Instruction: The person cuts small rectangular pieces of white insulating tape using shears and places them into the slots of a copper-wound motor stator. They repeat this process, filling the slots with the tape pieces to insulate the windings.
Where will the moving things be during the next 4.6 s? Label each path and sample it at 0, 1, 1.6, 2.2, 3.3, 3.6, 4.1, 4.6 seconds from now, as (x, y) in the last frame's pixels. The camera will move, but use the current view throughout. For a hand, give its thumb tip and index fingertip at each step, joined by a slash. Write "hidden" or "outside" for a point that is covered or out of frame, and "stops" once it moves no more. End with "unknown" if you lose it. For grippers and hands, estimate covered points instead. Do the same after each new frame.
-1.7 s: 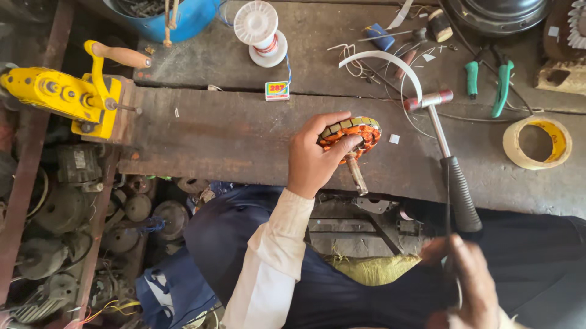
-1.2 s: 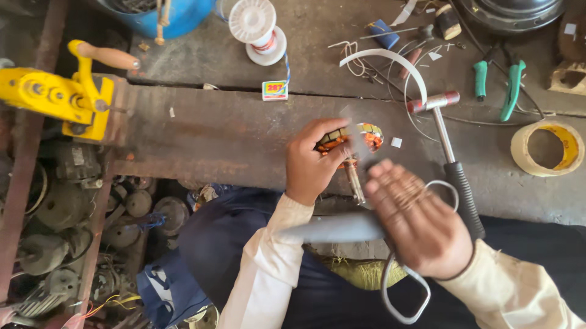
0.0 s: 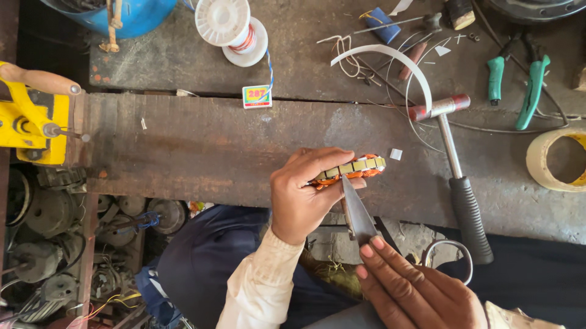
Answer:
large metal shears: (389, 283) (411, 292) (410, 292) (418, 292) (432, 294) (446, 290) (465, 295) (531, 244)
left hand: (361, 183)/(348, 153) (354, 178)/(349, 152) (357, 182)/(349, 154) (355, 183)/(352, 155) (348, 179)/(349, 151) (352, 183)/(350, 154) (357, 188)/(355, 158) (365, 193)/(361, 166)
right hand: (388, 276)/(368, 265) (399, 306)/(386, 259) (398, 309)/(386, 263) (406, 297)/(387, 265) (422, 311)/(402, 263) (428, 304)/(413, 262) (454, 312)/(431, 264) (524, 232)/(468, 233)

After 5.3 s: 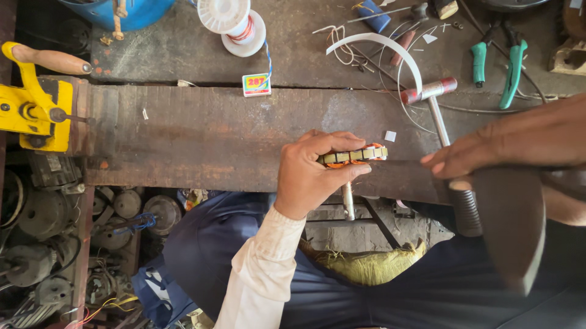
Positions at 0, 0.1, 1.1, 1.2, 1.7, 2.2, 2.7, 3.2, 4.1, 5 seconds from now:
large metal shears: (508, 178) (507, 183) (464, 101) (449, 93) stops
small white insulating tape piece: (390, 136) (390, 136) (390, 136) (390, 136) (390, 136) (390, 136) (390, 136) (390, 136) (390, 142) (361, 167)
long white insulating tape strip: (390, 42) (390, 42) (381, 45) (359, 41) stops
left hand: (364, 170)/(360, 144) (365, 170)/(360, 144) (364, 167)/(360, 140) (365, 168)/(359, 141) (356, 163)/(357, 137) (354, 165)/(358, 139) (359, 156)/(341, 151) (360, 157)/(340, 157) (366, 161)/(338, 160) (364, 168)/(345, 166)
right hand: (482, 163)/(441, 173) (491, 170)/(441, 179) (458, 98)/(475, 82) (464, 80)/(480, 65) (371, 174)/(367, 156) (377, 175)/(364, 156) (371, 168)/(366, 151) (370, 169)/(368, 151) (393, 147)/(393, 136) (369, 174)/(365, 166)

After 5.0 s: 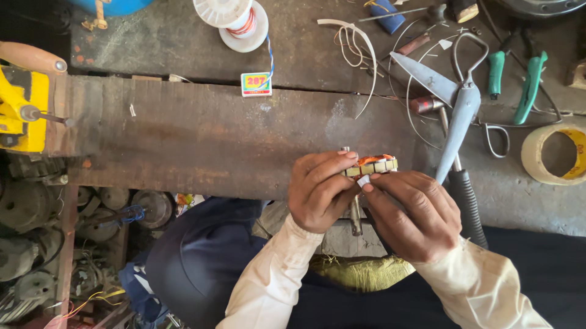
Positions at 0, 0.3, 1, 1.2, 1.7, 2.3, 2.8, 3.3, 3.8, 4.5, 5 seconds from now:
copper-wound motor stator: (363, 169) (364, 169) (364, 172) (365, 172) (369, 170) (372, 172) (376, 170) (379, 169) (383, 159) (385, 159) (361, 161)
small white insulating tape piece: (363, 181) (367, 186) (367, 189) (369, 188) (370, 183) (375, 183) (378, 178) (388, 174) hidden hidden (357, 168)
left hand: (366, 180)/(348, 180) (365, 179)/(347, 183) (366, 183)/(347, 186) (367, 183)/(349, 186) (368, 187)/(355, 186) (372, 186)/(365, 185) (377, 184)/(364, 183) (385, 180)/(363, 186) (386, 169)/(364, 181) (390, 169)/(363, 185) (355, 171)/(324, 164)
right hand: (372, 190)/(369, 185) (375, 193)/(376, 185) (377, 194)/(377, 186) (380, 191)/(381, 187) (383, 192)/(378, 182) (385, 191)/(383, 183) (384, 190)/(381, 178) (395, 189)/(388, 177) (395, 179)/(391, 163) (396, 180)/(393, 165) (363, 177)/(383, 149)

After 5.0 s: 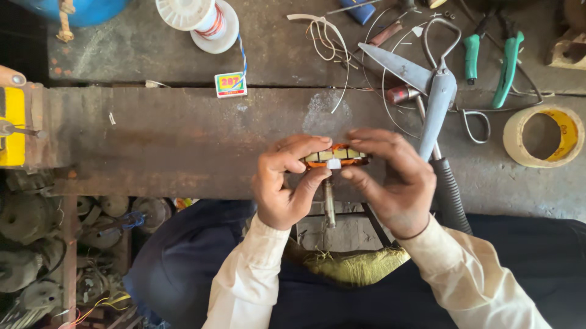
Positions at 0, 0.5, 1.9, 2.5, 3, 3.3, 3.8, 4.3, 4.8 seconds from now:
copper-wound motor stator: (333, 156) (327, 160) (327, 164) (328, 158) (346, 149) (350, 151) (340, 154) (339, 164) (339, 170)
small white insulating tape piece: (334, 164) (327, 168) (334, 170) (339, 164) (362, 150) (361, 150) (359, 149) (350, 170) (350, 175)
left hand: (328, 166)/(296, 162) (325, 176)/(290, 169) (335, 174)/(298, 181) (333, 170)/(313, 158) (352, 157)/(347, 135) (354, 159)/(351, 139) (353, 161)/(342, 141) (360, 192)/(340, 153) (365, 201)/(341, 158)
right hand: (339, 172)/(354, 143) (332, 177)/(346, 152) (339, 176)/(349, 154) (339, 172)/(353, 152) (367, 159)/(367, 150) (368, 159)/(370, 146) (368, 157)/(372, 140) (351, 182)/(360, 151) (338, 181)/(357, 153)

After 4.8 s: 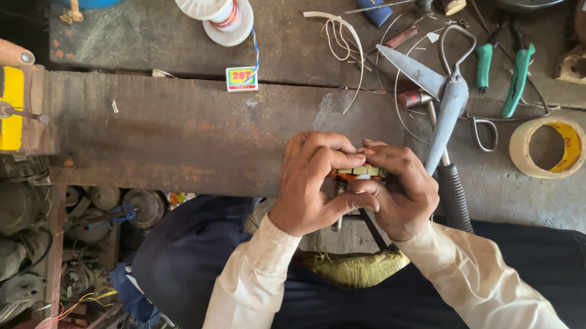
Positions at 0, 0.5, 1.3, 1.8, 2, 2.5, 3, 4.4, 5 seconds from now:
copper-wound motor stator: (353, 171) (350, 174) (347, 184) (341, 182) (341, 183) (343, 180) (342, 181) (339, 165) (343, 177)
small white insulating tape piece: (363, 176) hidden hidden hidden hidden hidden hidden (343, 170) hidden
left hand: (378, 204)/(356, 159) (379, 201)/(352, 167) (380, 228)/(339, 196) (381, 236)/(335, 208) (381, 233)/(335, 208) (380, 223)/(334, 196) (381, 222)/(336, 188) (350, 179)/(337, 153) (347, 184)/(348, 167)
right hand: (350, 182)/(371, 155) (351, 188)/(367, 160) (355, 227)/(362, 169) (355, 229)/(355, 180) (353, 228)/(355, 180) (351, 216)/(355, 169) (349, 220)/(352, 176) (354, 179)/(351, 145) (348, 187)/(366, 173)

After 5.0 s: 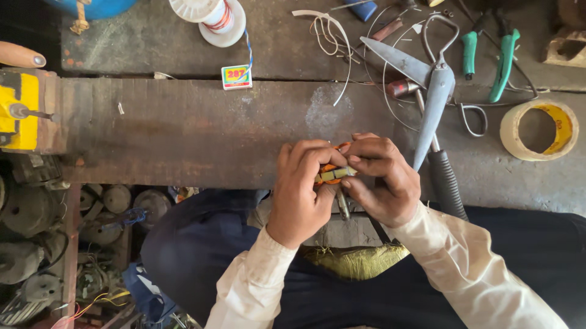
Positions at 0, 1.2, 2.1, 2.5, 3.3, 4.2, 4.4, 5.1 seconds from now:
copper-wound motor stator: (335, 170) (342, 166) (318, 127) (332, 120) (297, 152) (344, 162) (338, 164) (334, 164)
left hand: (340, 178)/(338, 160) (342, 172)/(341, 154) (269, 131)/(281, 103) (288, 151)/(282, 104) (233, 163)/(276, 125) (360, 212)/(304, 141) (362, 189)/(308, 150) (358, 175)/(314, 146)
right hand: (341, 180)/(356, 165) (344, 183)/(355, 137) (362, 157)/(367, 112) (380, 149)/(381, 95) (341, 185)/(356, 139) (408, 140)/(365, 135) (395, 141)/(356, 152) (367, 165)/(359, 146)

